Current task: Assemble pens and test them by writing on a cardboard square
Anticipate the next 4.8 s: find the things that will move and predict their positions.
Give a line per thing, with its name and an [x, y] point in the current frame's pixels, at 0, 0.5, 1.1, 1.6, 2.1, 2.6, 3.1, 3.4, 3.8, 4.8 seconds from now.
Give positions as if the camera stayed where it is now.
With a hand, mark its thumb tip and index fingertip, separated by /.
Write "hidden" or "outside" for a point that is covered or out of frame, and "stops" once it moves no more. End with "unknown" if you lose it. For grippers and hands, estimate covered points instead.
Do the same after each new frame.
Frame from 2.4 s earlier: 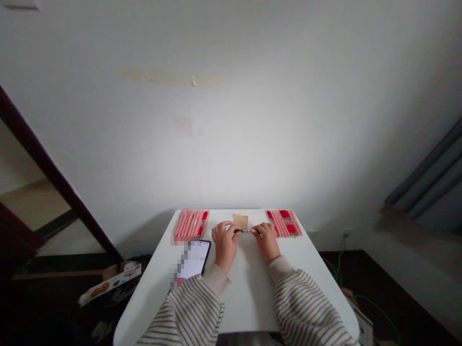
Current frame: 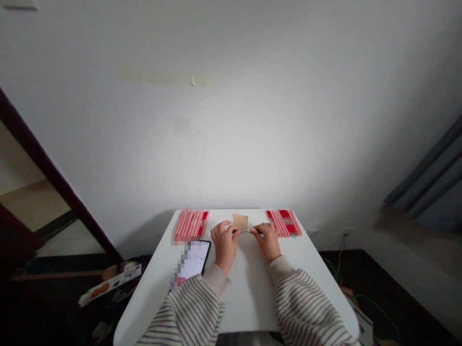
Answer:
black pen: [248, 232] [248, 231] [248, 230] [249, 229] [255, 229] [262, 232] [264, 233] [264, 233] [264, 233] [261, 222]
right hand: [252, 229]/[251, 231] [252, 229]/[252, 230] [252, 228]/[252, 229] [252, 228]/[255, 225] [265, 221]/[263, 221] [280, 220]/[274, 224] [279, 221]/[276, 227] [279, 221]/[275, 228] [279, 220]/[275, 225] [267, 221]/[264, 220]

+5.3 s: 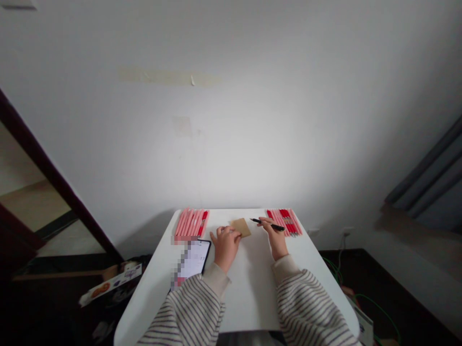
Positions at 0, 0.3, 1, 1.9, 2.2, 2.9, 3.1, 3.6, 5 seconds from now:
black pen: [267, 224] [266, 225] [265, 226] [261, 230] [260, 231] [261, 230] [261, 230] [262, 229] [270, 224]
brown cardboard square: [240, 228] [241, 229] [244, 230] [247, 233] stops
right hand: [263, 222]/[261, 220] [257, 226]/[258, 223] [257, 225]/[255, 224] [252, 233]/[253, 232] [251, 233]/[252, 232] [252, 234]/[253, 233] [252, 233]/[253, 233] [254, 232]/[254, 232] [276, 217]/[268, 220]

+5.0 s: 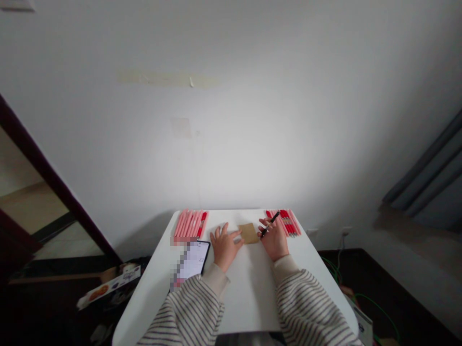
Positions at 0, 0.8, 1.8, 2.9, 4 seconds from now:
black pen: [269, 225] [271, 228] [262, 224] [250, 229] [265, 221]
brown cardboard square: [248, 234] [248, 233] [236, 222] stops
left hand: [241, 240]/[240, 231] [242, 240]/[240, 231] [229, 228]/[232, 220] [234, 221]/[235, 221] [255, 224]/[254, 219]
right hand: [275, 218]/[268, 220] [284, 218]/[273, 231] [262, 224]/[261, 217] [254, 232]/[252, 227] [271, 227]/[271, 226]

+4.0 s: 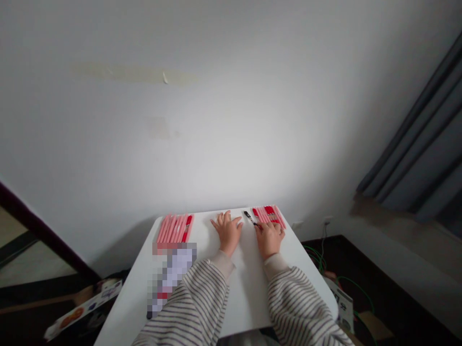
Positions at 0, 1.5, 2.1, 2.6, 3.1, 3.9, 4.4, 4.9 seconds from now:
black pen: [251, 220] [262, 216] [268, 216] [270, 216] [270, 216] [249, 221] stops
left hand: [241, 224]/[241, 219] [252, 219]/[252, 215] [256, 221]/[255, 216] [257, 221]/[255, 216] [256, 221]/[254, 215] [224, 222]/[224, 221] [203, 227]/[204, 228] [193, 229]/[196, 228]
right hand: [257, 226]/[257, 225] [260, 229]/[258, 228] [264, 229]/[261, 229] [265, 229]/[263, 228] [265, 229]/[263, 228] [242, 227]/[239, 226] [222, 230]/[220, 229] [224, 232]/[222, 231]

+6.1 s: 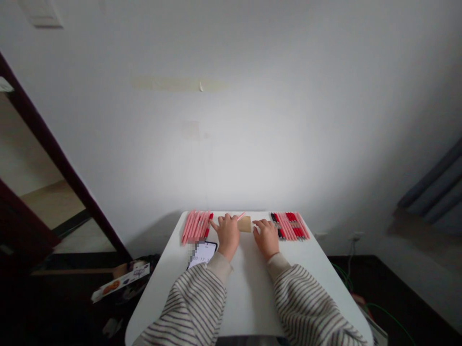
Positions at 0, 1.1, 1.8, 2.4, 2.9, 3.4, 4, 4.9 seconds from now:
pink pen: [236, 219] [248, 232] [253, 228] stops
left hand: [234, 222]/[237, 220] [243, 232]/[248, 229] [240, 229]/[242, 227] [239, 227]/[240, 227] [238, 228]/[240, 229] [242, 230]/[242, 228] stops
right hand: [256, 227]/[253, 222] [258, 231]/[254, 230] [267, 226]/[263, 225] stops

